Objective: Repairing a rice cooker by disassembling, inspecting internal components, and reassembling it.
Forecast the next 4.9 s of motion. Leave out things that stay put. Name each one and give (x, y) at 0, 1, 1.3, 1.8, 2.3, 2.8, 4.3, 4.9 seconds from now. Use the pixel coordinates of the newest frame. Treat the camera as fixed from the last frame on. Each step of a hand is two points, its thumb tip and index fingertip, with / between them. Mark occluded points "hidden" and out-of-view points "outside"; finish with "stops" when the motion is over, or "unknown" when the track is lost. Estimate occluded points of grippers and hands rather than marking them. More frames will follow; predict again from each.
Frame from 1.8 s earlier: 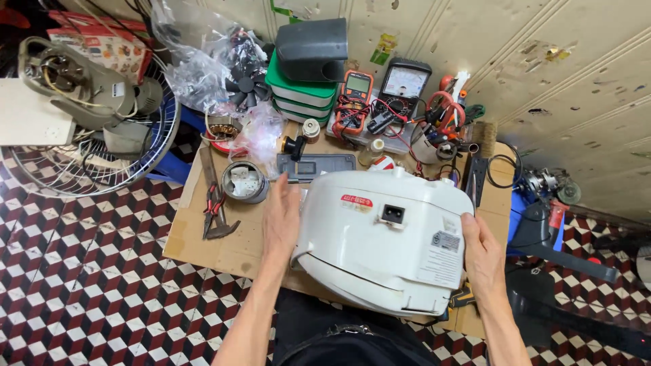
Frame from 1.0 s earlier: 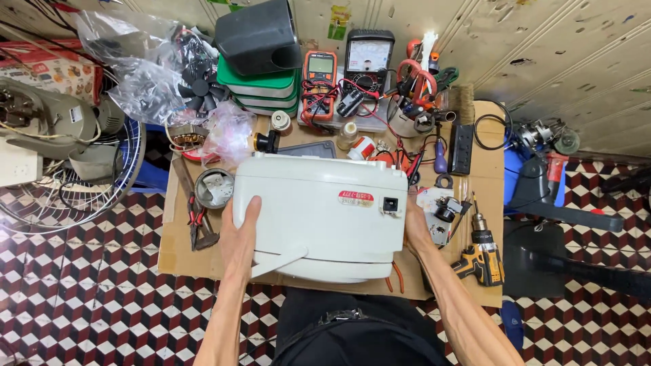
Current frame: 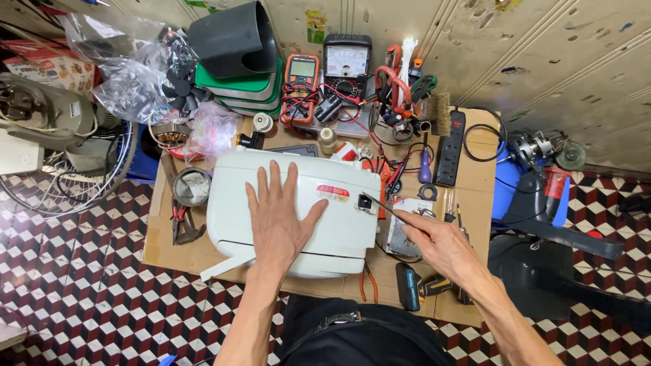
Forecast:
white rice cooker body: (293, 216) (288, 209) (291, 209) (290, 207) (287, 206) (289, 205) (270, 204) (284, 210)
white vented rice cooker bottom cover: (297, 163) (295, 156) (300, 158) (301, 157) (299, 155) (301, 141) (265, 122) (276, 125)
orange-handled prying blade: (387, 208) (397, 193) (394, 201) (388, 204) (374, 214) (374, 188) (395, 162) (395, 162)
left hand: (323, 202)/(288, 165) (312, 205)/(272, 156) (304, 206)/(267, 155) (303, 204)/(267, 155) (308, 206)/(272, 156) (312, 205)/(281, 156) (306, 197)/(275, 157) (285, 121)/(272, 87)
right hand: (407, 228)/(400, 212) (416, 202)/(403, 193) (413, 214)/(402, 202) (406, 219)/(396, 206) (375, 229)/(377, 214) (377, 198)/(379, 189) (354, 188)/(364, 179) (384, 219)/(391, 215)

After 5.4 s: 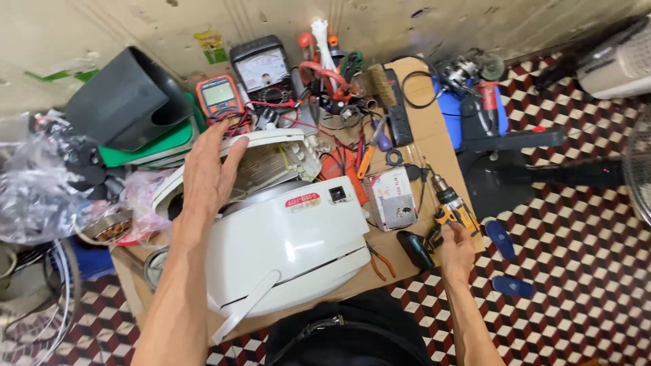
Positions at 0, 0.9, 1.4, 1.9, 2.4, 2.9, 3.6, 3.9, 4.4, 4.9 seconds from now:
white rice cooker body: (288, 249) (291, 245) (285, 276) (261, 270) (260, 256) (267, 274) outside stops
white vented rice cooker bottom cover: (244, 165) (237, 180) (237, 180) (237, 180) (237, 180) (250, 204) (263, 203) (243, 240) (264, 267) (308, 215)
left hand: (241, 145)/(222, 126) (185, 248)/(215, 238) (182, 286)/(221, 266) (161, 283)/(192, 260) (148, 270)/(173, 243) (172, 278)/(183, 259) (177, 221)/(170, 211) (168, 313)/(123, 282) (221, 358)/(164, 335) (259, 325)/(181, 265)
right hand: (445, 225)/(449, 224) (354, 157)/(344, 173) (353, 186)/(342, 184) (344, 185)/(333, 168) (357, 180)/(346, 160) (362, 178)/(346, 167) (351, 187)/(342, 171) (362, 208)/(349, 184) (380, 251)/(359, 201) (416, 201)/(395, 185)

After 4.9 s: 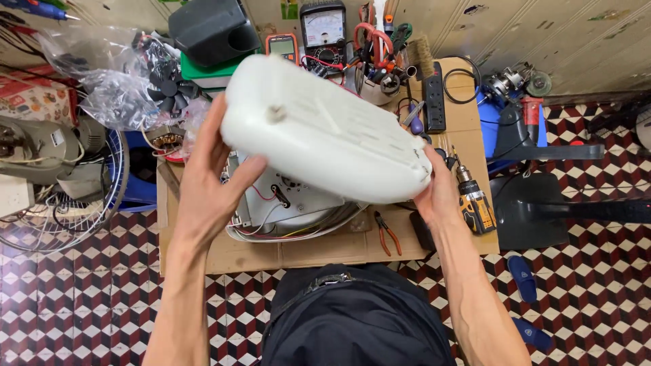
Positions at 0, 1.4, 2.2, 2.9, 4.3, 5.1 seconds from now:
white rice cooker body: (290, 208) (293, 183) (289, 183) (283, 180) (277, 178) (272, 180)
white vented rice cooker bottom cover: (325, 130) (378, 120) stops
yellow and black cordless drill: (473, 206) (464, 215) (576, 286) (415, 248) (371, 214) (359, 218)
left hand: (265, 163)/(223, 99) (339, 216)/(337, 203) (331, 203)/(326, 196) (328, 205)/(323, 196) (332, 210)/(324, 192) (330, 201)/(328, 193)
right hand: (424, 151)/(409, 141) (458, 223)/(457, 234) (574, 301)/(555, 269) (397, 268)/(410, 245) (359, 243)/(369, 220) (343, 246)/(352, 220)

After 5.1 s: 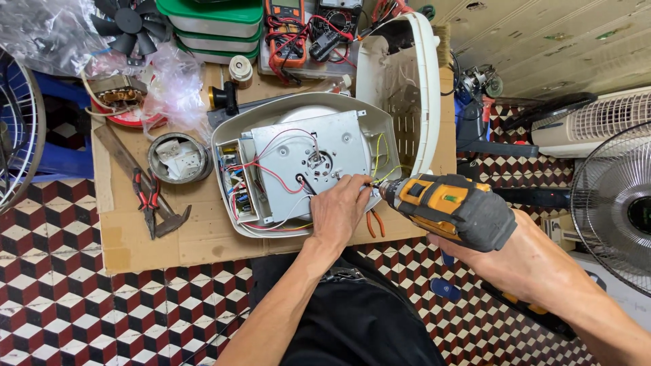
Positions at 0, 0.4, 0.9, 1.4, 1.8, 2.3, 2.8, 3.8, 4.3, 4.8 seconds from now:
white vented rice cooker bottom cover: (401, 97) (401, 97) (401, 97) (401, 97) (401, 97) (401, 97) (401, 97) (422, 111) (470, 109) (561, 241)
yellow and black cordless drill: (453, 211) (455, 215) (499, 237) (580, 277) (545, 267) (450, 199) (429, 199) (442, 206) stops
left hand: (370, 190)/(368, 181) (371, 190)/(369, 180) (370, 187)/(367, 182) (356, 185)/(354, 188) (345, 186)/(350, 190) (351, 189)/(358, 181) (186, 192)/(195, 193) (169, 160)/(180, 159) (218, 149)/(219, 142) (424, 197)/(423, 184)
right hand: (429, 240)/(427, 212) (428, 243)/(431, 216) (460, 263)/(458, 233) (524, 273)/(522, 253) (520, 255)/(517, 242) (448, 196)/(439, 188) (415, 204)/(412, 206) (453, 146)/(466, 140) (518, 122)/(510, 119) (549, 276)/(541, 276)

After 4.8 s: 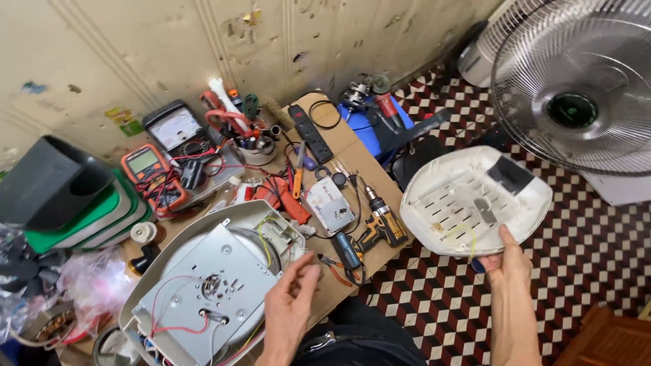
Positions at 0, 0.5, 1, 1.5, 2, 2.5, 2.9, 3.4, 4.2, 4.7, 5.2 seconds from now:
white vented rice cooker bottom cover: (475, 201) (417, 210) (343, 134) (283, 154) outside outside outside outside outside stops
left hand: (313, 274)/(310, 257) (339, 274)/(338, 251) (298, 300)/(288, 282) (245, 336)/(233, 316) outside outside outside outside outside outside outside
right hand: (499, 228)/(498, 226) (444, 236)/(440, 235) (366, 155)/(362, 154) (341, 161)/(332, 151) outside outside outside outside outside (274, 327)/(270, 311) (261, 314)/(256, 302)

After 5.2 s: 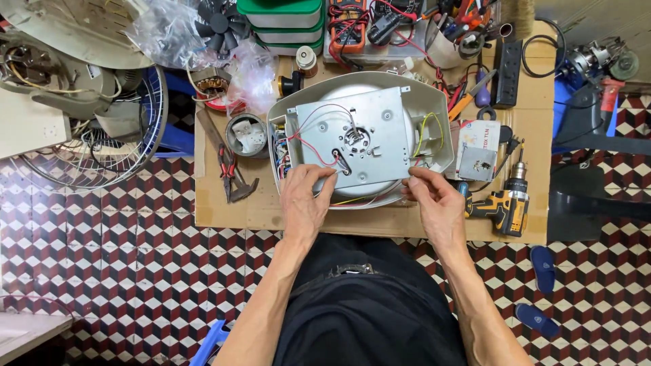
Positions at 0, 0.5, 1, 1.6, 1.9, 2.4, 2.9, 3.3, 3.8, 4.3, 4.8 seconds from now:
left hand: (335, 179)/(331, 173) (331, 168)/(326, 157) (334, 165)/(335, 147) (338, 158)/(335, 152) (291, 145)/(287, 135) (266, 162)/(263, 151) (273, 165)/(269, 152) (277, 167)/(267, 150) (277, 165)/(271, 145) (287, 169)/(262, 139) (283, 171)/(260, 140)
right hand: (415, 181)/(411, 170) (372, 187)/(369, 170) (353, 188)/(351, 167) (388, 168)/(391, 152) (416, 161)/(419, 146) (452, 147)/(459, 137) (453, 149)/(454, 139) (441, 151)/(446, 137) (452, 150)/(450, 139) (452, 153)/(449, 144) (451, 154)/(450, 145)

